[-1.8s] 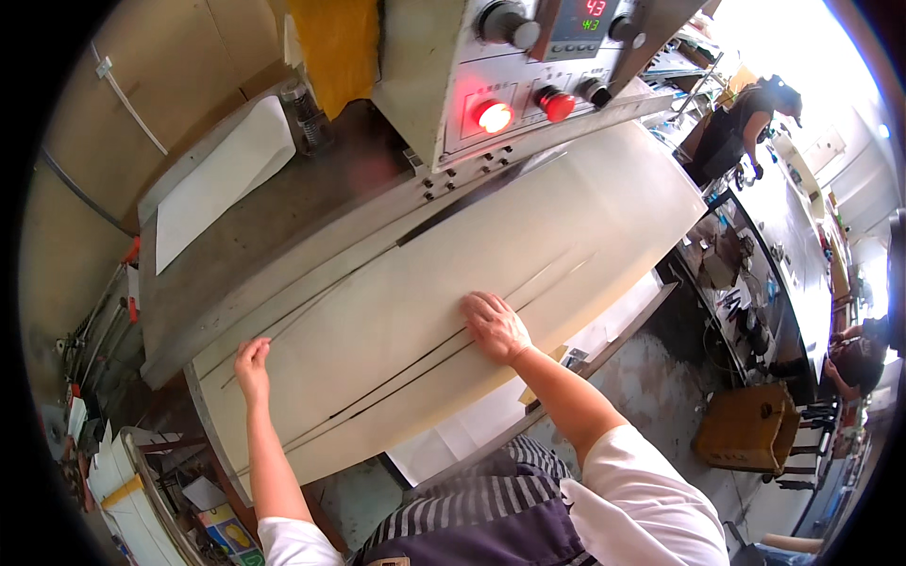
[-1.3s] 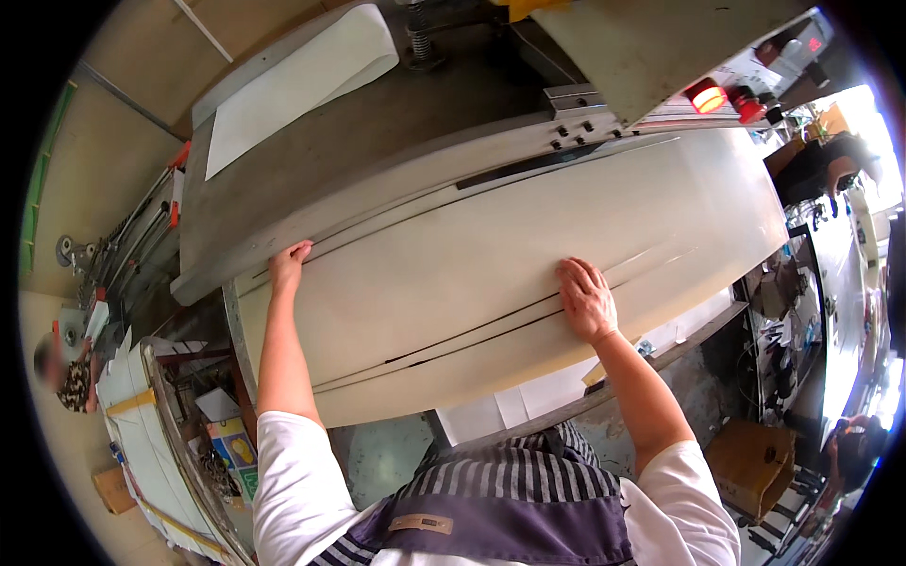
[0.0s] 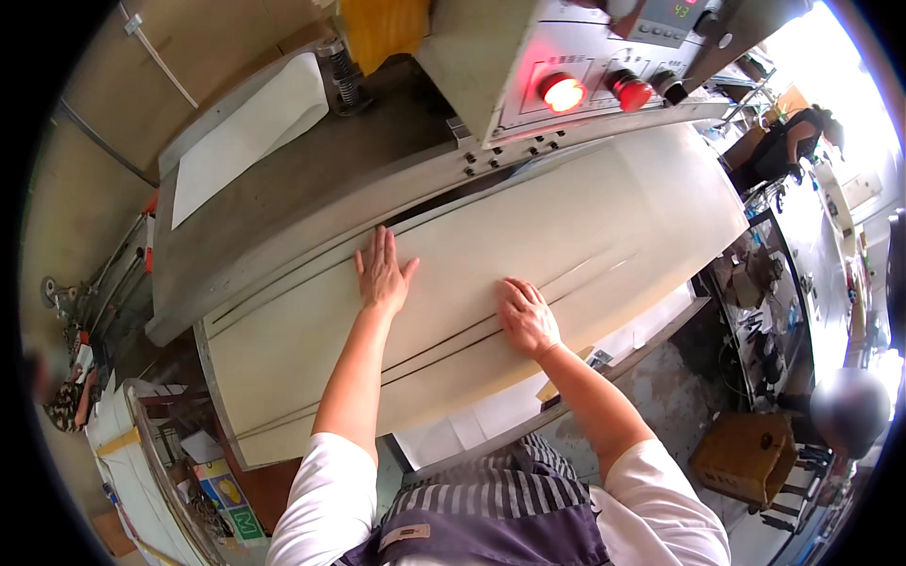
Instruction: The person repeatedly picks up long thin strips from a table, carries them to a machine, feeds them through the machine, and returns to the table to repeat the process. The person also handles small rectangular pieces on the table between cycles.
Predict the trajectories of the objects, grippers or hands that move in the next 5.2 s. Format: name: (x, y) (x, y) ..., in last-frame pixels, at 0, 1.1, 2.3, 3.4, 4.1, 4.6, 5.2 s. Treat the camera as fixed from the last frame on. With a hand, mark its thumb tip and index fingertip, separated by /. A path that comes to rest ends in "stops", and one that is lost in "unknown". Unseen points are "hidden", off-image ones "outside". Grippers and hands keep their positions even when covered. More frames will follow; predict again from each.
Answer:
long thin dark rod: (411, 228) (414, 247) stops
long thin dark rod: (446, 340) (446, 340) (364, 364) (351, 379) (351, 379) (351, 379) (419, 336)
long thin dark rod: (453, 352) (422, 358) (348, 401) (162, 545) (131, 492) hidden hidden
left hand: (414, 262)/(390, 233) (279, 416)/(274, 408) (302, 425)/(291, 408) (135, 493)/(133, 487) (114, 471)/(109, 469) (287, 484)/(270, 465) (446, 359)/(425, 322)
right hand: (504, 311)/(499, 294) (567, 430)/(567, 414) (380, 404)/(387, 374) (341, 495)/(326, 481) (306, 511)/(293, 498) (382, 532)/(383, 522) (575, 516)/(588, 506)

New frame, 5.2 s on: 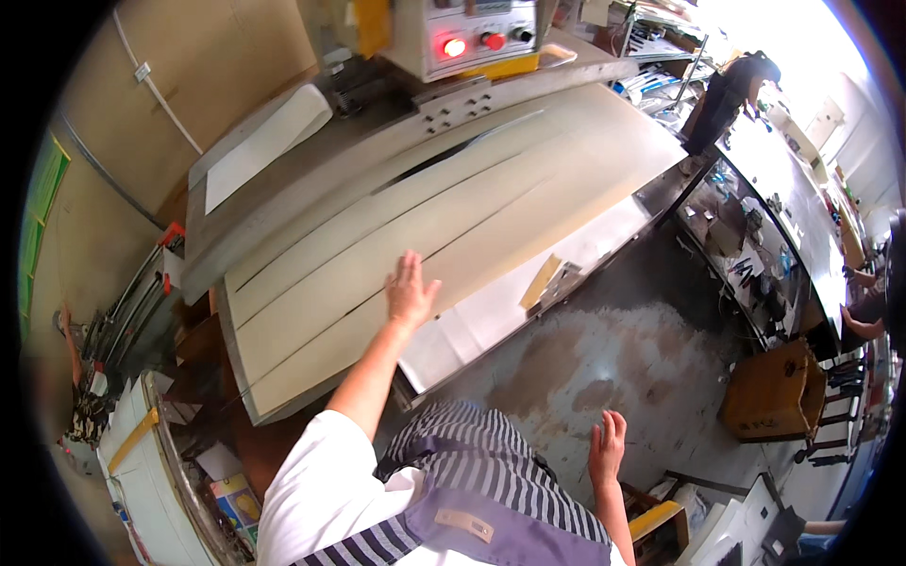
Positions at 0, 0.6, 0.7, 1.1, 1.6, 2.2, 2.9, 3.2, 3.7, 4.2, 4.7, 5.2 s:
long thin dark rod: (394, 219) (394, 219) (394, 219) (434, 236) (545, 128) (554, 122) (816, 320) (810, 297) (811, 276) (808, 272) (803, 248) (808, 229)
long thin dark rod: (411, 266) (445, 255) (445, 255) (445, 255) (445, 255) (445, 255) hidden hidden hidden hidden hidden hidden
left hand: (436, 284)/(414, 256) (394, 256)/(378, 236) (358, 276)/(350, 258) (372, 263)/(370, 262) (469, 182)/(474, 179) (701, 114)/(705, 107) (745, 277)/(750, 265) (656, 263)/(650, 253) (734, 234)/(733, 228) (761, 249)/(758, 246) (776, 222)/(776, 220) (754, 183)/(753, 179)
right hand: (594, 427)/(603, 412) (592, 335)/(594, 321) (589, 321)/(588, 308) (557, 268)/(545, 255) (552, 31)/outside (618, 259)/(622, 216) (791, 337)/(787, 334) (788, 332)/(784, 330) (802, 313)/(798, 315) (803, 302)/(807, 304) (797, 299)/(799, 293) (803, 268)/(805, 265)

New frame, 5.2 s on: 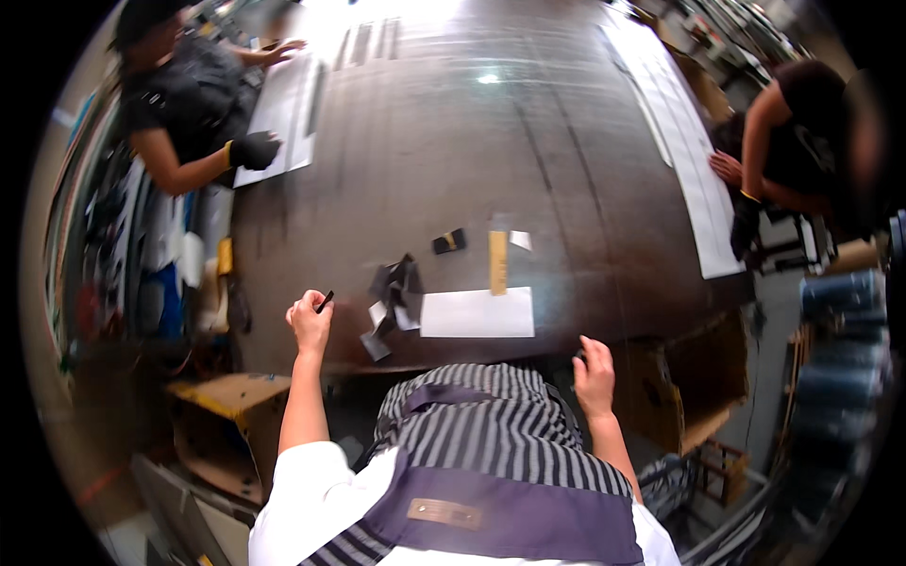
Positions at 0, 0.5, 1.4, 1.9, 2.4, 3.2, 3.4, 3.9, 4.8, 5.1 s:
long thin dark rod: (592, 184) (592, 184) (592, 184) (588, 218) (584, 221) (585, 224) (581, 225) (569, 216) (572, 204) (572, 212)
small black rectangular patch: (324, 301) (532, 306) (593, 314) (601, 291) (590, 285) (592, 279) stops
left hand: (336, 304)/(328, 299) (528, 319)/(545, 264) (570, 321)/(571, 321) (586, 292)/(579, 298) (575, 287)/(567, 291) (580, 279)/(575, 281) (581, 279)/(576, 282) (585, 280)/(578, 287) (586, 296)/(590, 291) (584, 293)/(588, 289)
right hand: (574, 361)/(581, 338) (537, 325)/(537, 317) (580, 329)/(583, 323) (614, 393)/(617, 389) (614, 398)/(625, 383) (612, 348)/(622, 332) (617, 316)/(626, 304) (601, 240)/(623, 231) stops

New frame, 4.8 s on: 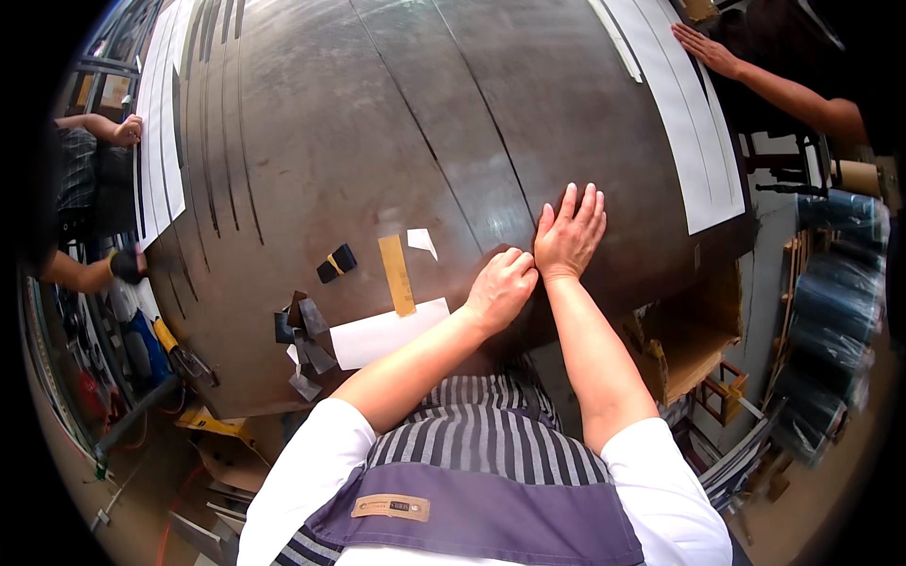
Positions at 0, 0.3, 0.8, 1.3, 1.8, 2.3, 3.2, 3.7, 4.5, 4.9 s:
long thin dark rod: (503, 144) (505, 155) (508, 170) (512, 177) (541, 214) (519, 214) (532, 214) (545, 216) (560, 209) (560, 195)
small black rectangular patch: (529, 261) (530, 260) (531, 263) (524, 253) (573, 274) (551, 281) (564, 278) (574, 280) hidden hidden
small white backing paper: hidden hidden hidden hidden (638, 324) (638, 324) (551, 245) (491, 206) stops
left hand: (525, 285)/(530, 276) (522, 282)/(526, 276) (527, 252)/(524, 232) (531, 240)/(519, 216) (535, 243)/(547, 218) (521, 295)/(543, 260) (532, 259)/(550, 241) (549, 323)/(572, 277) (560, 328)/(582, 281) (582, 303)/(600, 260)
right hand: (548, 205)/(574, 186) (550, 202)/(573, 184) (545, 279)/(558, 256) (549, 325)/(566, 304) (596, 374)/(600, 358) (577, 366)/(574, 349) (581, 360)/(579, 343) (583, 349)/(591, 336) (593, 349)/(590, 333) (606, 375)/(607, 366)

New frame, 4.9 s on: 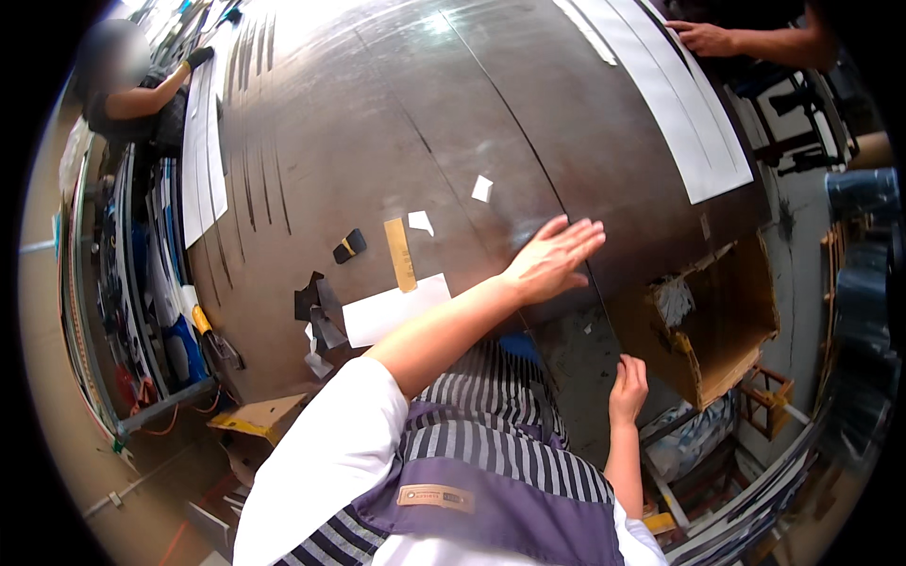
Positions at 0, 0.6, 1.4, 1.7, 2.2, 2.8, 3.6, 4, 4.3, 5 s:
long thin dark rod: (430, 153) (430, 153) (430, 153) (430, 153) (443, 182) (456, 225) (423, 179) (412, 161) (411, 164) (440, 112)
long thin dark rod: (545, 173) (472, 159) (450, 158) (450, 158) (457, 179) (481, 223) (442, 165) (434, 145) (428, 148) (465, 133)
small white backing paper: (483, 188) (483, 188) (514, 234) (705, 291) hidden hidden hidden hidden hidden hidden
left hand: (582, 279)/(593, 231) (407, 234)/(401, 225) (443, 322)/(445, 313) (457, 333)/(462, 327) (480, 332)/(486, 324) (487, 334)/(492, 325) (534, 257)/(534, 203) unknown
right hand: (622, 364)/(623, 355) (532, 282)/(534, 260) (529, 233)/(527, 216) (648, 319)/(669, 307) (543, 345)/(536, 351) (571, 399)/(563, 394) (569, 402)/(569, 396) (574, 397)/(569, 397) (577, 390)/(572, 393) (456, 343)/(447, 338)

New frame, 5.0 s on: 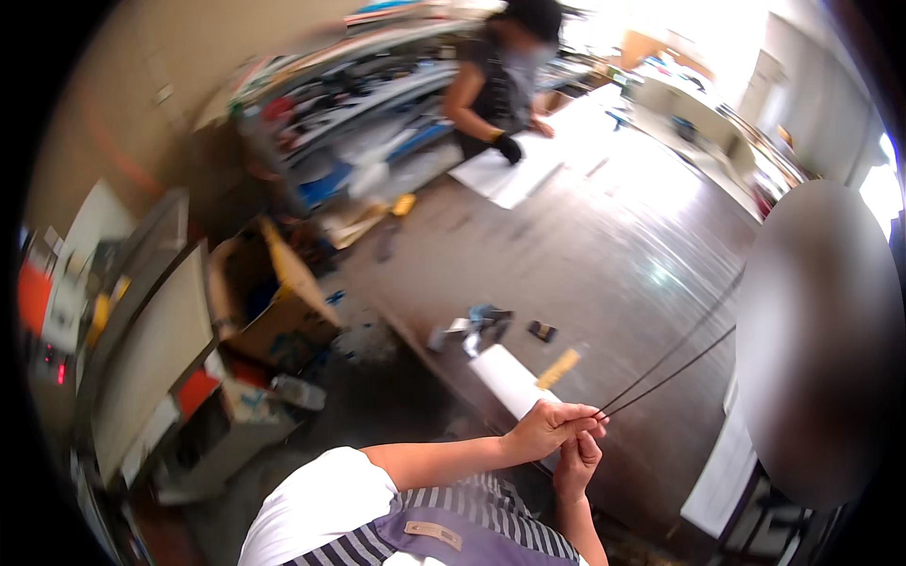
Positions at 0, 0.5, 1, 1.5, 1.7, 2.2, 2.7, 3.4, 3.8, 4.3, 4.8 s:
long thin dark rod: (672, 351) (229, 259) (83, 422) (103, 424) (105, 412) (128, 439) (123, 442) (123, 451) (125, 443) stops
long thin dark rod: (679, 371) (237, 315) (77, 431) (90, 432) (90, 416) (116, 441) (111, 443) (113, 451) (115, 442) stops
left hand: (585, 425)/(600, 414) (217, 478)/(218, 470) (141, 538)/(139, 532) (120, 505)/(120, 503) (119, 498)/(119, 496) (120, 497)/(122, 498) (113, 482)/(115, 483) (112, 473)/(107, 467) (120, 459)/(112, 450) (120, 468)/(116, 461) (118, 469)/(117, 467)
right hand: (562, 436)/(561, 430) (359, 467)/(354, 455) (222, 499)/(215, 492) (171, 445)/(168, 440) (150, 429)/(150, 424) (134, 440)/(133, 431) (128, 439)/(129, 442) (140, 437)/(135, 425) stops

